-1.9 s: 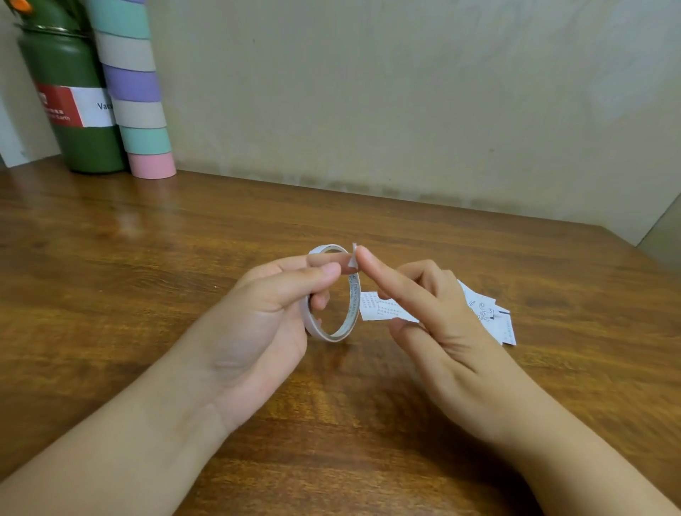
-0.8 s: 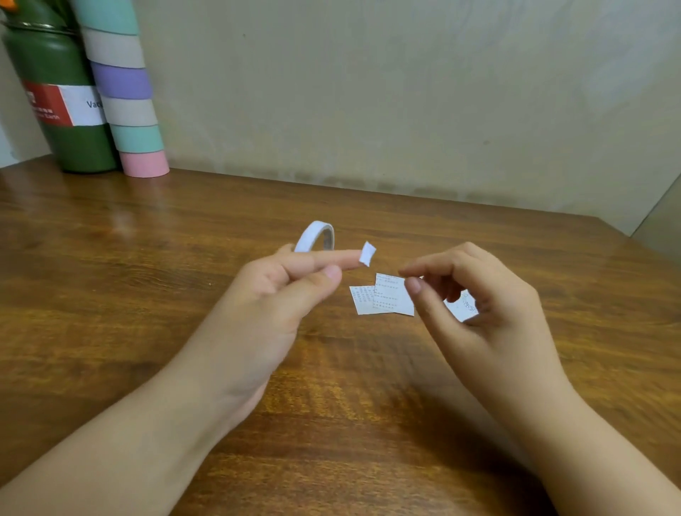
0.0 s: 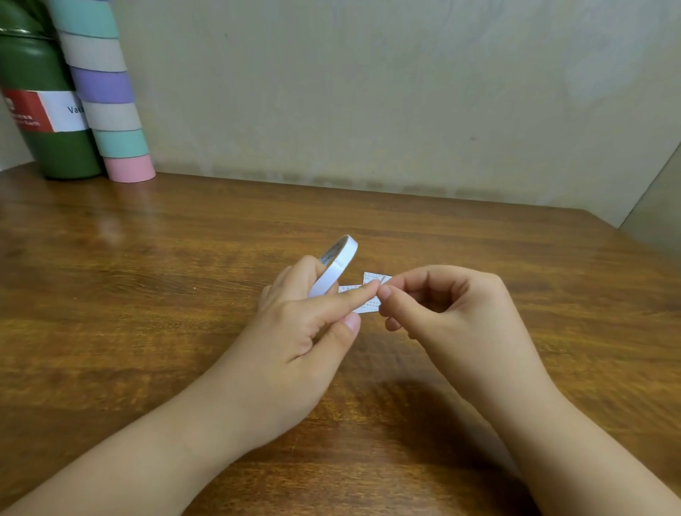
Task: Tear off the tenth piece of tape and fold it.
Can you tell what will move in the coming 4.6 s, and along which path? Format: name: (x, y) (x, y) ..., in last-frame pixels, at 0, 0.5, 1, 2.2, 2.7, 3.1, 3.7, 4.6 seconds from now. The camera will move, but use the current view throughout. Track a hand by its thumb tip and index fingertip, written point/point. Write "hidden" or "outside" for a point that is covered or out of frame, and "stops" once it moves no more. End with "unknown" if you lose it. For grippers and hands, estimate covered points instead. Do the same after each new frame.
white double-sided tape roll: (330, 271) (343, 289) (343, 295) (351, 302) (288, 304) (268, 285) (270, 269) (274, 275)
small piece of tape: (381, 283) (382, 280) (385, 275) (386, 254) (371, 253) (382, 267) (384, 280) (382, 283)
left hand: (367, 318)/(414, 271) (366, 317)/(407, 283) (367, 308)/(405, 275) (347, 291)/(397, 253) (313, 286)/(379, 264) (361, 312)/(399, 257) (369, 317)/(401, 279) (368, 319)/(402, 287)
right hand: (375, 287)/(375, 299) (379, 291)/(373, 297) (379, 286)/(374, 294) (382, 280)/(377, 277) (383, 275)/(375, 247) (377, 281)/(379, 286) (377, 294)/(376, 302) (375, 298)/(376, 306)

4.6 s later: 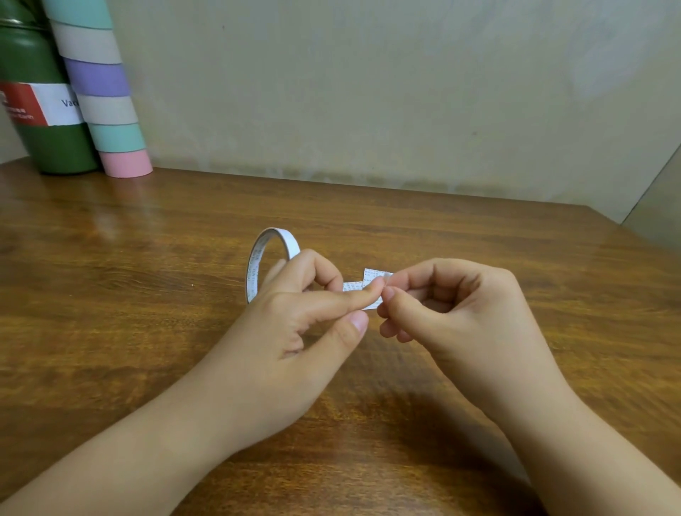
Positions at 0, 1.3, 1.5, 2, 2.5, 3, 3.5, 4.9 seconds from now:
white double-sided tape roll: (272, 271) (287, 281) (291, 284) (289, 284) (298, 289) (295, 285) (297, 289) (287, 276)
left hand: (370, 317)/(405, 284) (368, 309)/(407, 272) (374, 304)/(406, 280) (358, 298)/(397, 282) (367, 311)/(408, 283) (362, 308)/(407, 286) (370, 321)/(409, 275) (374, 333)/(413, 278)
right hand: (377, 295)/(378, 304) (374, 292)/(380, 301) (371, 292)/(383, 298) (384, 290)/(375, 286) (387, 291)/(386, 289) (393, 288)/(392, 296) (384, 290)/(384, 291) (382, 291)/(376, 297)

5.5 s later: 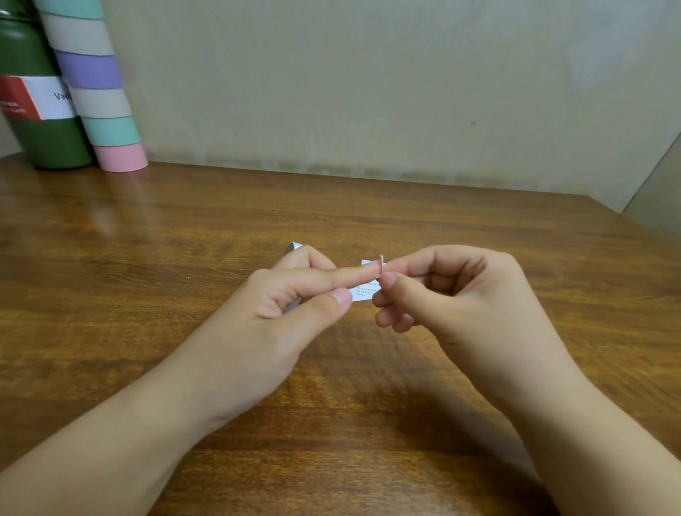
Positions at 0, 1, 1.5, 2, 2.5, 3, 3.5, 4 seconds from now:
white double-sided tape roll: (292, 271) (291, 251) (287, 269) (298, 268) (298, 260) (296, 258) (296, 253) (293, 248)
left hand: (356, 290)/(399, 259) (348, 287)/(397, 264) (370, 315)/(409, 272) (365, 303)/(404, 265) (358, 294)/(405, 267) (352, 290)/(402, 278) (348, 281)/(398, 263) (364, 294)/(400, 260)
right hand: (378, 282)/(372, 288) (377, 280)/(374, 290) (378, 286)/(379, 287) (382, 280)/(384, 285) (384, 279)/(388, 285) (388, 279)/(385, 281) (382, 281)/(378, 275) (379, 276)/(376, 273)

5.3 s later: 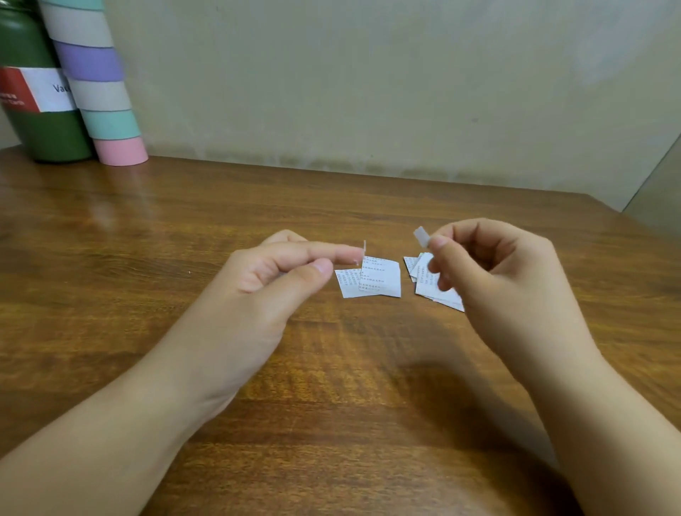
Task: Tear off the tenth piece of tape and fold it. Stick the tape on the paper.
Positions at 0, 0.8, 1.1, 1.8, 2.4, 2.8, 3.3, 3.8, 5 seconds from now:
white double-sided tape roll: hidden (236, 257) (232, 264) (230, 262) (229, 261) (234, 262) (254, 258) (265, 266) (252, 282)
small piece of tape: (364, 251) (335, 272) (332, 271) (334, 265) (329, 265) (333, 268) (342, 283) (349, 287) (388, 295)
paper slip with faint print: (380, 277) (380, 277) (380, 277) (382, 277) (387, 254) (379, 338) stops
left hand: (335, 258)/(379, 249) (320, 266)/(343, 277) (317, 268)/(341, 276) (317, 262)/(339, 268) (317, 258)/(338, 269) (322, 263)/(341, 271) (340, 301)/(362, 280) (345, 316)/(371, 282) (353, 297)/(371, 296)
right hand: (434, 237)/(427, 255) (434, 260)/(427, 249) (383, 268)/(379, 240) (382, 283)/(372, 255) (384, 271)/(379, 232) (373, 316)/(389, 336) (370, 285)/(360, 256) (361, 293)/(356, 295) (411, 287)/(393, 305)

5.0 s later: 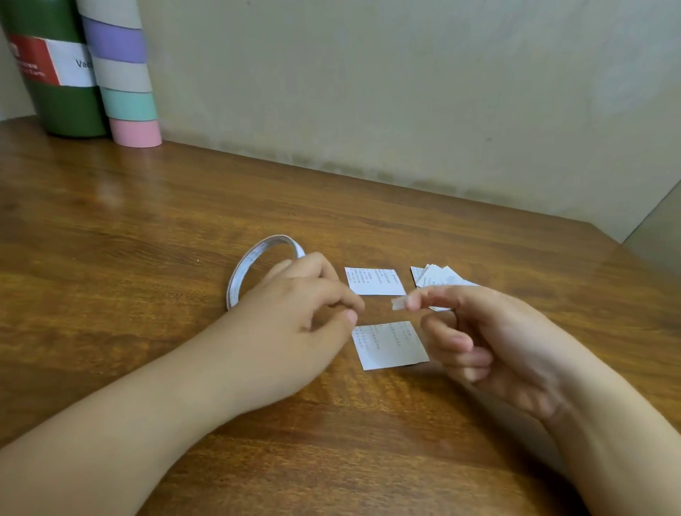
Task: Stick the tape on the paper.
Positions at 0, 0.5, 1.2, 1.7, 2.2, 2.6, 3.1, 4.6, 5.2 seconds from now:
white double-sided tape roll: (266, 277) (289, 289) stops
small piece of tape: (399, 303) (382, 341) (380, 347) (386, 348) (387, 349) (386, 348) (386, 348) hidden hidden
paper slip with dark print: (375, 281) (375, 281) (375, 281) (375, 281) (375, 281) (375, 281) (375, 281) (371, 264) (394, 322)
left hand: (366, 302)/(382, 302) (380, 335)/(383, 347) (377, 347)/(378, 360) (387, 360)/(401, 343) (388, 361)/(400, 344) (396, 361)/(399, 343) (402, 357)/(403, 347) (380, 341)/(379, 344) (380, 355)/(384, 351)
right hand: (421, 297)/(404, 313) (409, 333)/(386, 346) (400, 338)/(381, 355) (403, 340)/(387, 356) (415, 323)/(397, 338) (418, 336)/(395, 350) (421, 341)/(388, 354) (374, 286)/(377, 251) (398, 318)/(440, 346)

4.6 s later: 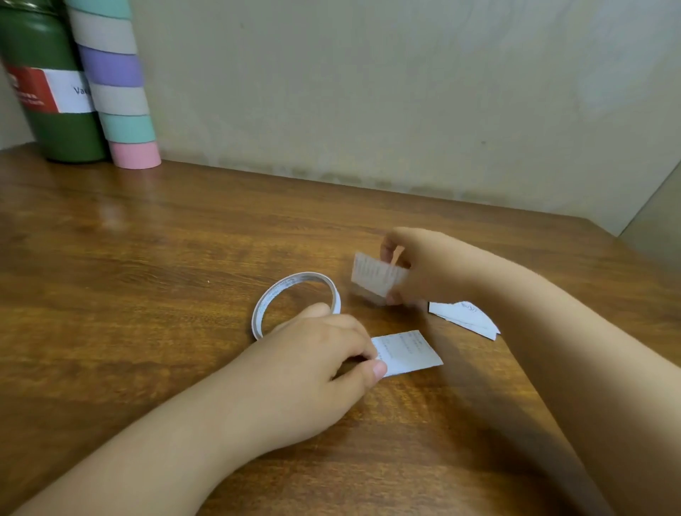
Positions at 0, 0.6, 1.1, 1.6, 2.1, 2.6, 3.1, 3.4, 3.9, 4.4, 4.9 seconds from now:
paper slip with faint print: (405, 352) (410, 367) (372, 341) (372, 339) (372, 336) (372, 333) (358, 336) (363, 344) (381, 370) hidden hidden
paper slip with dark print: (378, 276) (407, 334) (405, 350) (405, 350) (405, 350) (411, 288) (416, 280) (403, 288) (381, 339) (373, 349) (374, 349)
left hand: (395, 355)/(393, 356) (396, 369)/(398, 363) (392, 362)/(381, 375) (388, 369)/(392, 361) (389, 380)/(407, 355) (367, 275)/(367, 298) (344, 312)/(336, 290) (353, 333)/(355, 319) (346, 326)/(354, 308) (348, 328)/(351, 316) (347, 327)/(351, 317)
right hand: (382, 297)/(383, 263) (409, 329)/(451, 355) (407, 347)/(426, 357) (407, 346)/(428, 356) (406, 345)/(425, 349) (423, 300)/(417, 307) (423, 307)/(422, 289) (406, 292)/(399, 311) (384, 319)/(391, 344) (378, 326)/(382, 344) (379, 328)/(385, 348)

